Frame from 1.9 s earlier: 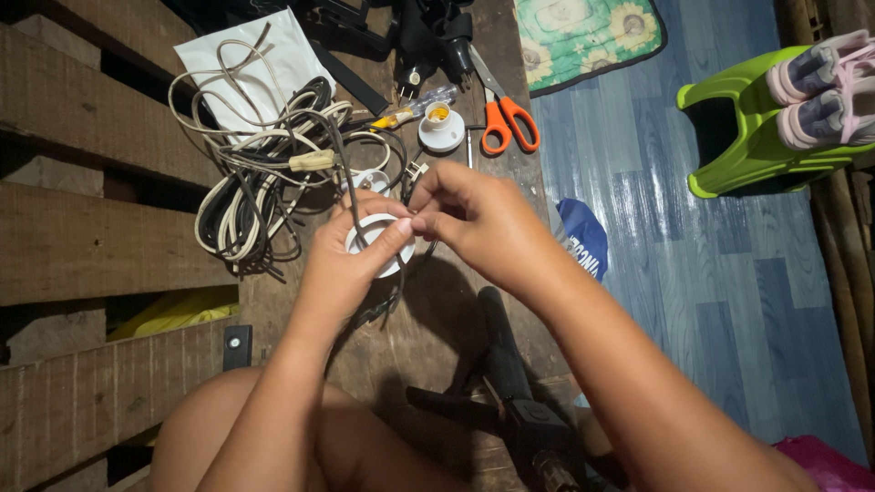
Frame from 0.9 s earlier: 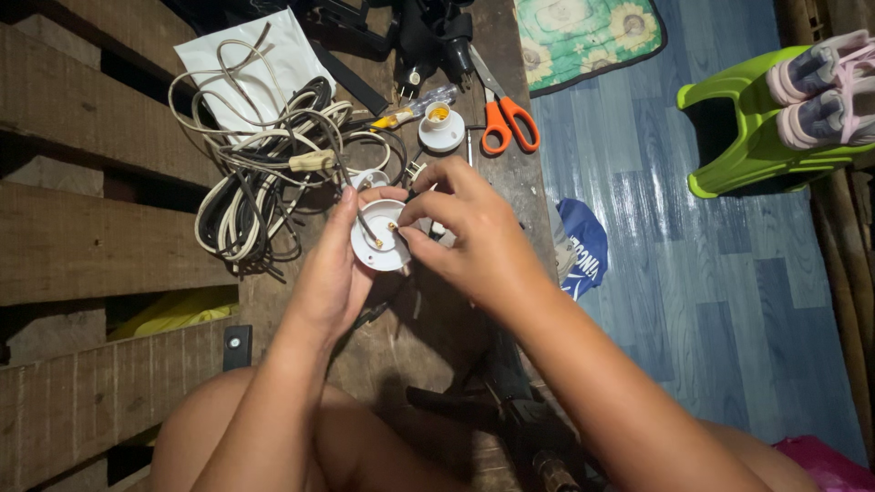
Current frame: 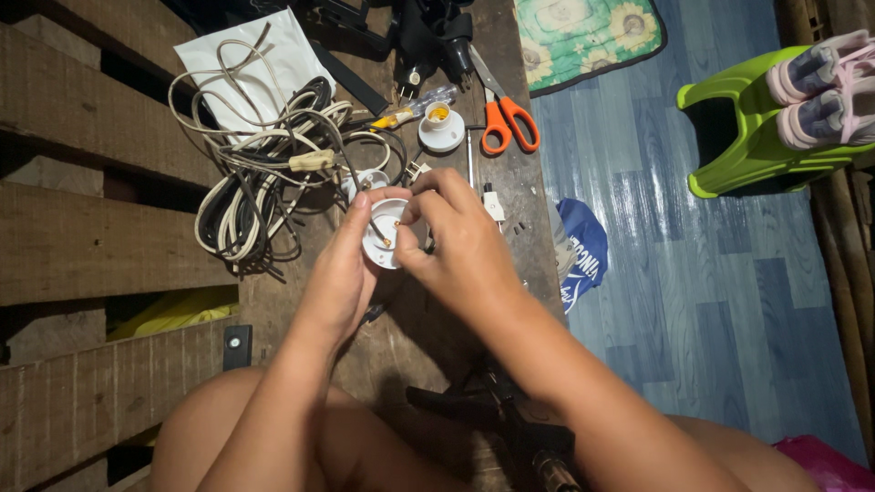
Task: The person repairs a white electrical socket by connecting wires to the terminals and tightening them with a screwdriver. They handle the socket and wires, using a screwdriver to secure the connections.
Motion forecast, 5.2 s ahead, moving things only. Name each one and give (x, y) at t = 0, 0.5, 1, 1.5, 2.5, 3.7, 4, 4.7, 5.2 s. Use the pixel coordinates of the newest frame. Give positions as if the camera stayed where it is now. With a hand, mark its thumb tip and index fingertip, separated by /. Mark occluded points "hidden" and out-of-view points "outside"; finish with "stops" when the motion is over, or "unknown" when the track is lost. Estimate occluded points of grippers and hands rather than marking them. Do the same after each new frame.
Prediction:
white round lamp socket with short wires: (390, 234) (387, 232) (385, 232) (384, 231) (379, 229) (380, 218) stops
left hand: (357, 201)/(401, 196) (354, 198)/(399, 193) (352, 197)/(396, 191) (351, 197)/(395, 190) (343, 196)/(386, 186) (335, 196)/(379, 176) (331, 195)/(377, 175) (332, 196)/(380, 176) (347, 201)/(379, 177)
right hand: (404, 232)/(416, 215) (402, 237)/(414, 220) (402, 232)/(411, 213) (399, 234)/(409, 213) (402, 244)/(395, 221) (394, 219)/(390, 203) (393, 220)/(388, 200) (396, 229)/(388, 205) (396, 214)/(392, 200)

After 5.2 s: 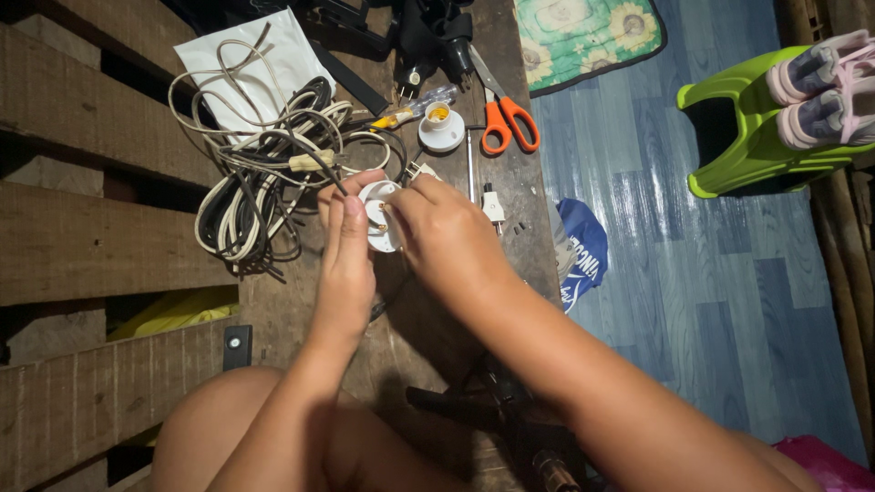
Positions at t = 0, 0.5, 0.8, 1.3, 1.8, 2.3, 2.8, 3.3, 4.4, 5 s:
white round lamp socket with short wires: (381, 217) (384, 218) (383, 218) (380, 219) (375, 230) (377, 252) (389, 259) (397, 257) (391, 247) (391, 245)
left hand: (347, 201)/(379, 177) (347, 197)/(384, 178) (344, 199)/(382, 176) (348, 201)/(385, 181) (329, 186)/(387, 195) (390, 223)/(399, 216) (386, 209)/(411, 211) (382, 205)/(417, 207) (350, 200)/(401, 211) (344, 194)/(399, 208)
right hand: (396, 215)/(391, 200) (407, 218)/(398, 205) (409, 220)/(397, 205) (406, 226)/(402, 212) (407, 208)/(412, 201) (410, 226)/(406, 209) (411, 224)/(419, 211) (415, 232)/(421, 214) (408, 247)/(404, 237) (408, 249)/(404, 235)

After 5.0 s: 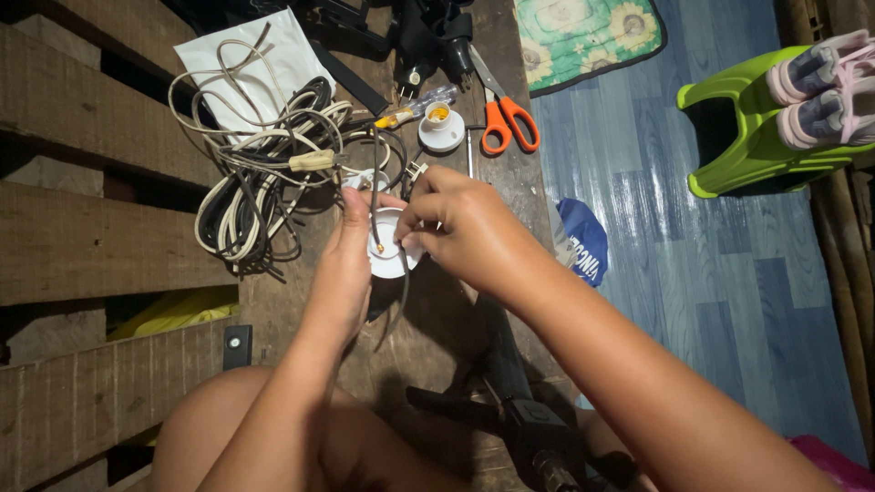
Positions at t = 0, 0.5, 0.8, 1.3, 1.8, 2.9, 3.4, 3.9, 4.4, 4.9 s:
white round lamp socket with short wires: (391, 243) (392, 244) (392, 245) (389, 241) (387, 240) (311, 215) (373, 220) (387, 226) (396, 230) (394, 231)
small black-handled screwdriver: hidden hidden hidden hidden hidden hidden (428, 213) (451, 228) (450, 234) (460, 223)
left hand: (345, 192)/(399, 207) (346, 193)/(400, 206) (347, 195)/(398, 208) (345, 197)/(392, 205) (341, 192)/(391, 200) (255, 176)/(311, 179) (327, 184)/(373, 180) (341, 191)/(387, 187) (351, 195)/(396, 192) (348, 194)/(395, 191)
right hand: (409, 247)/(404, 233) (410, 243)/(403, 234) (414, 242)/(410, 233) (406, 234)/(404, 225) (401, 237)/(401, 225) (401, 220)/(397, 212) (423, 231)/(427, 206) (443, 247)/(449, 221) (447, 255)/(450, 226) (457, 241)/(462, 220)

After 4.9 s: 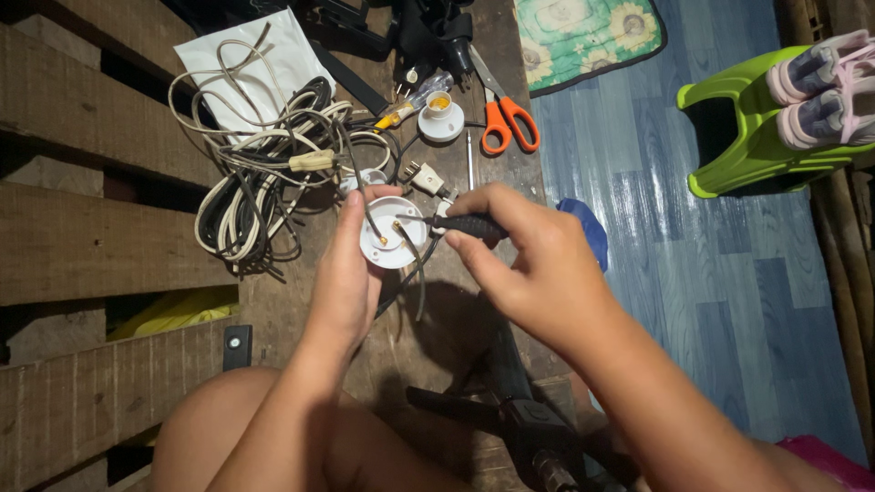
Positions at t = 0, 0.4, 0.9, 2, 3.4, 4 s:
white round lamp socket with short wires: (392, 232) (420, 255) (382, 228) (401, 263) (399, 286) (399, 286)
small black-handled screwdriver: (458, 224) (457, 235) (456, 245) stops
left hand: (347, 196)/(393, 193) (455, 256)/(447, 240) (385, 201)/(386, 201) (382, 230)/(407, 231) (447, 429)/(459, 350) (527, 467)/(531, 405)
right hand: (456, 243)/(460, 221) (477, 219)/(470, 215) (479, 227)/(476, 230) (568, 327)/(561, 322) (740, 238)/(723, 232) (573, 207)/(530, 203)

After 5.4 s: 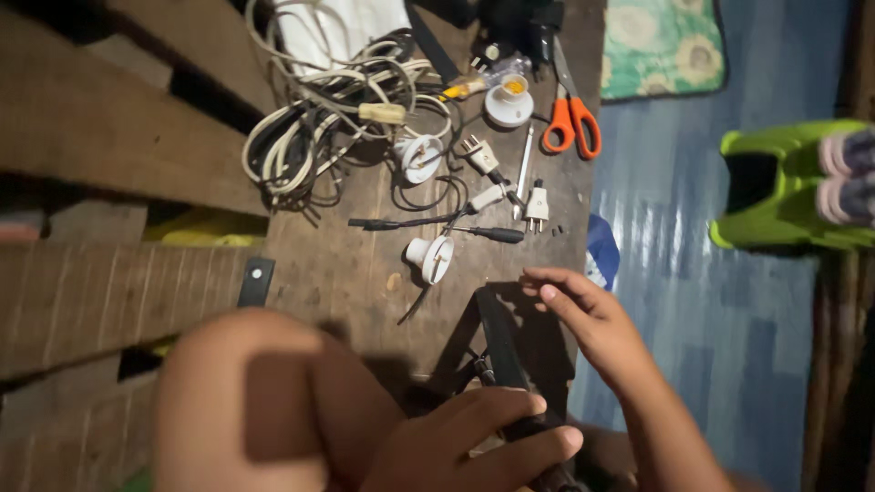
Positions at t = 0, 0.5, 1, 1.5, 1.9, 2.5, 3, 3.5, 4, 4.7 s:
white round lamp socket with short wires: (432, 258) (432, 258) (432, 258) (421, 264) (426, 251) (439, 245) (399, 200) (426, 252) (434, 255) (434, 255)
left hand: (534, 481)/(566, 439) (527, 491)/(551, 426) outside/(552, 417) (434, 283)/(408, 238) (413, 269)/(416, 234) (429, 266)/(438, 224) (394, 211)/(390, 181) (422, 258)/(418, 227) (426, 342)/(401, 256) (417, 344)/(402, 260)
right hand: (546, 289)/(528, 275) (527, 288)/(508, 272) (537, 274)/(511, 260) (507, 260)/(490, 253) (501, 249)/(485, 243) (459, 262)/(457, 239) (502, 253)/(499, 237) (541, 313)/(525, 291) (546, 330)/(528, 299) (562, 322)/(544, 290)

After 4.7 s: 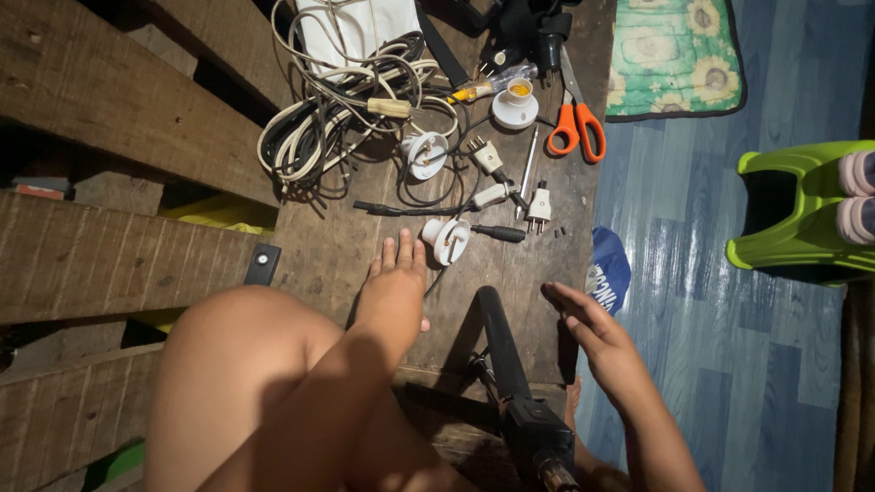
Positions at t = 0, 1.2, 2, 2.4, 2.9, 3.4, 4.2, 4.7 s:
white round lamp socket with short wires: (447, 239) (447, 239) (447, 239) (447, 239) (447, 239) (454, 239) (449, 220) (418, 225)
small black-handled screwdriver: (498, 232) (498, 232) (498, 232) (498, 232) (498, 232) (498, 232) (513, 261) (543, 301)
left hand: (420, 326)/(415, 241) (409, 288)/(416, 237) (422, 323)/(415, 241) (420, 323)/(415, 241) (419, 325)/(415, 241) (463, 277)/(422, 229) (433, 231)/(440, 199) (411, 224)/(419, 201)
right hand: (567, 319)/(553, 286) (533, 299)/(524, 268) (553, 315)/(529, 262) (545, 316)/(525, 264) (521, 295)/(521, 262) (542, 239)/(542, 220) (521, 273)/(533, 256) (552, 308)/(553, 296)

